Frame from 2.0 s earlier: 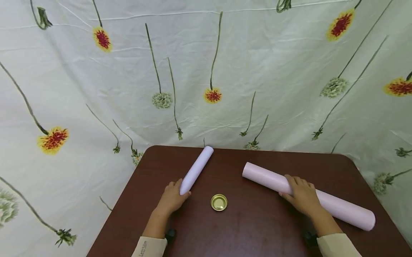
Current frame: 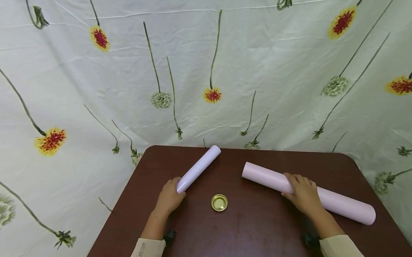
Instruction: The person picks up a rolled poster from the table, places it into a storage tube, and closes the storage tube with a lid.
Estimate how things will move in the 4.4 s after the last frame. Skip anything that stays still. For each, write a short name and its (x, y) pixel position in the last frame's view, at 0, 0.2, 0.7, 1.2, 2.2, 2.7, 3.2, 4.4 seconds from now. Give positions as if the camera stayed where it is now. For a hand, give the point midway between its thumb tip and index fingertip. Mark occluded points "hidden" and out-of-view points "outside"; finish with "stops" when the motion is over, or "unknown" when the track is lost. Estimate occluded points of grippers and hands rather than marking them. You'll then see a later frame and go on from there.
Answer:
white rolled poster: (198, 170) (198, 169) (202, 169) (205, 172) (210, 180) (211, 181) stops
pink storage tube: (308, 193) (308, 191) (308, 187) (308, 185) (310, 183) (311, 181) (310, 181) (307, 187)

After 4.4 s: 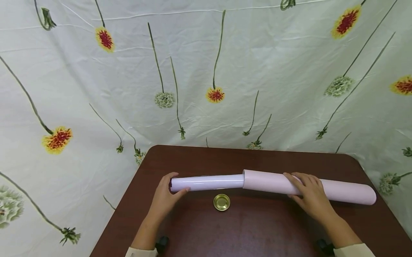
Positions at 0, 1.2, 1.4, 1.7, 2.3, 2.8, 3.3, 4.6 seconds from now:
pink storage tube: (310, 188) (307, 190) (305, 191) (304, 191) (302, 190) (301, 191) (300, 191) (297, 192)
left hand: (176, 181) (175, 179) (176, 179) (176, 179) (178, 178) (178, 177) (179, 177) (184, 179)
right hand: (276, 183) (276, 188) (274, 188) (273, 188) (272, 188) (271, 189) (270, 189) (267, 190)

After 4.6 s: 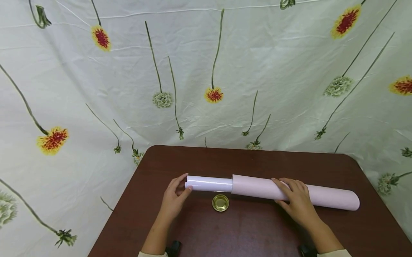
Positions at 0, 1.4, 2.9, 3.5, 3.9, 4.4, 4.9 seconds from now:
pink storage tube: (296, 193) (293, 193) (289, 192) (287, 193) (286, 193) (285, 193) (283, 192)
left hand: (182, 180) (187, 180) (193, 181) (195, 182) (196, 182) stops
right hand: (266, 190) (263, 191) (259, 191) (258, 191) (256, 192) stops

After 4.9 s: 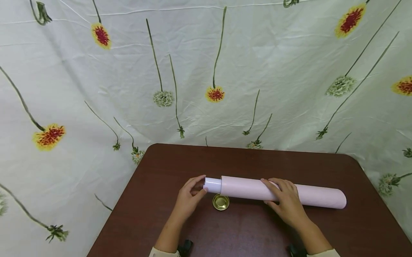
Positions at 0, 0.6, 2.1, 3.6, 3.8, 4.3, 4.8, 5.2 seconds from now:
round gold lid: (221, 202) (221, 202) (221, 202) (221, 202) (221, 202) (221, 203) (217, 199) (213, 192)
left hand: (198, 182) (201, 183) (207, 187) (212, 198) (214, 204) (215, 204) (213, 200) (208, 191)

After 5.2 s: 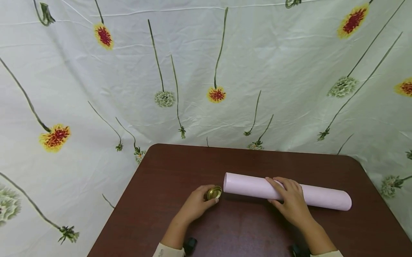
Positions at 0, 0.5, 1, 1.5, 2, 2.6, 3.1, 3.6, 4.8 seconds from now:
pink storage tube: (288, 191) (287, 192) (286, 193) (284, 194) (279, 195) (272, 197) (269, 197) (265, 195) (242, 189)
round gold lid: (214, 193) (213, 186) (217, 186) (218, 187) (215, 186) hidden hidden (201, 186) hidden
left hand: (209, 192) (207, 186) (209, 185) (210, 184) (210, 181) (213, 183) (209, 183) (203, 180) (183, 178)
right hand: (259, 190) (258, 190) (256, 192) (255, 193) (250, 194) (244, 197) (240, 197) (239, 194) (285, 185)

